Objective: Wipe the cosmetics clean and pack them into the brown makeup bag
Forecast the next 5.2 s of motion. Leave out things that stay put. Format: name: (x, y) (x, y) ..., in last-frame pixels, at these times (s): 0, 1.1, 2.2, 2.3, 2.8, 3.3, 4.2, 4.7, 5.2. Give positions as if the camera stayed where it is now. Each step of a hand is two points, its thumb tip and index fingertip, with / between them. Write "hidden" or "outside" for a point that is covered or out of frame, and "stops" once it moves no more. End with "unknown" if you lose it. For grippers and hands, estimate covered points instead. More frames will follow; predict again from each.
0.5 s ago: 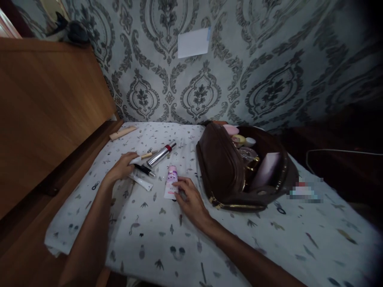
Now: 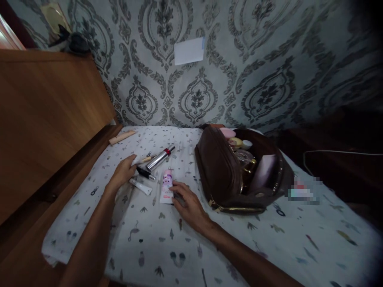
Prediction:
white wipe: (135, 161) (170, 194) (147, 179) (142, 183) (143, 181) (143, 179) hidden hidden (248, 138)
silver bottle with red band: (161, 158) (184, 167) (168, 191) (167, 192) (164, 195) (170, 190) (169, 200) (206, 211) (262, 191)
pink and white tube: (167, 187) (174, 181) stops
left hand: (136, 164)/(139, 161) (178, 192)/(177, 188) (158, 175)/(158, 174) (155, 188)/(155, 174) unknown
right hand: (174, 199)/(168, 191) (183, 184)/(174, 183) (174, 210)/(175, 195) (174, 210)/(175, 196) (172, 216)/(175, 195) (180, 208)/(177, 195) (194, 207)/(181, 214) (259, 264)/(242, 238) (340, 205)/(294, 170)

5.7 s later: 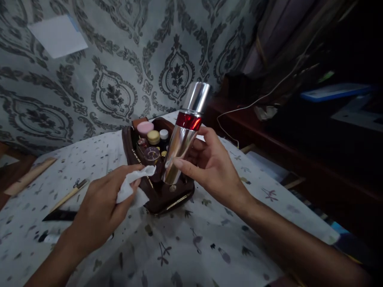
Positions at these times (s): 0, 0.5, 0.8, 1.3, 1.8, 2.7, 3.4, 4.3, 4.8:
white wipe: (133, 183) (134, 187) (139, 187) (145, 184) (144, 179) (143, 179) (146, 179) (140, 180) (142, 180)
silver bottle with red band: (184, 134) (188, 134) (219, 111) (201, 128) (169, 150) (164, 159) (161, 160) (162, 157) (165, 162)
left hand: (137, 184)/(145, 169) (135, 183)/(145, 168) (126, 189)/(148, 164) (132, 184)/(157, 159) (134, 179)/(152, 164) (127, 185)/(151, 169) (128, 185)/(150, 167) (134, 181)/(149, 168) (135, 183)/(149, 168)
right hand: (173, 157)/(184, 134) (166, 159)/(181, 134) (193, 138)/(207, 113) (181, 147)/(192, 125) (162, 166)/(180, 110) (166, 158)/(158, 151) (166, 155)/(158, 148) (157, 153)/(158, 151) (161, 162)/(157, 154)

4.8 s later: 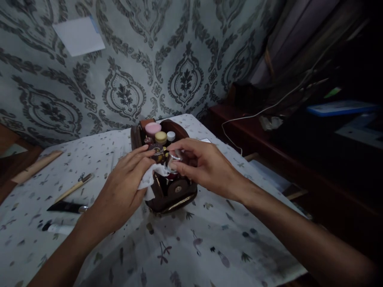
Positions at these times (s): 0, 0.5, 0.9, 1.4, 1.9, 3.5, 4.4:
silver bottle with red band: (175, 162) (211, 113) (175, 133) (164, 137) (226, 133) hidden (162, 161)
left hand: (143, 180)/(158, 166) (137, 183)/(158, 164) (136, 183)/(158, 165) (137, 183)/(158, 166) (140, 181)/(157, 165) (143, 178)/(157, 166) (134, 182)/(155, 164)
right hand: (171, 162)/(167, 154) (235, 116)/(267, 102) (184, 145)/(186, 146) (179, 153)/(177, 151) (280, 119)/(280, 83) unknown

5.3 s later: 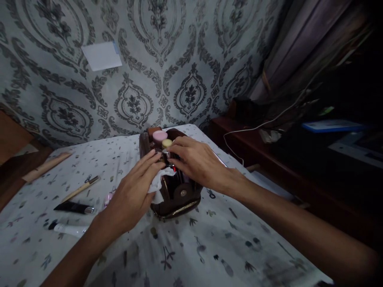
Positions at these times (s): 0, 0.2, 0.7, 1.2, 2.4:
white wipe: (158, 182) (150, 188) (79, 191) (92, 183) (70, 237)
slim beige tube: (80, 189) (80, 189) hidden hidden (96, 231)
left hand: (150, 183)/(166, 166) (149, 184)/(159, 166) (83, 187)/(85, 189) (88, 188)/(91, 185) (73, 220)/(70, 239)
right hand: (169, 157)/(167, 155) (172, 159)/(165, 153) (147, 202)/(153, 212) (100, 244)/(114, 250) (106, 235)/(106, 224)

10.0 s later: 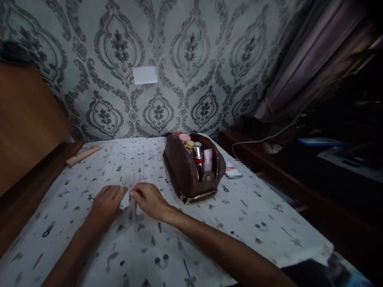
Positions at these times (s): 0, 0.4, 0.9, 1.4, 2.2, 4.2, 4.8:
white wipe: (125, 200) (122, 199) (125, 202) (131, 214) (131, 199) hidden (172, 182)
black tube with silver cap: (128, 191) (134, 193) (140, 191) (145, 190) (149, 215) (243, 172) (220, 135)
left hand: (122, 198)/(128, 193) (127, 198)/(124, 196) (131, 202)/(131, 197) (144, 219)/(146, 208) (139, 187)/(141, 191) unknown
right hand: (130, 193)/(131, 198) (140, 191)/(140, 194) (145, 186)/(146, 187) (135, 199)/(140, 197) (140, 221)/(147, 216) (237, 178)/(238, 165) (227, 139)/(230, 138)

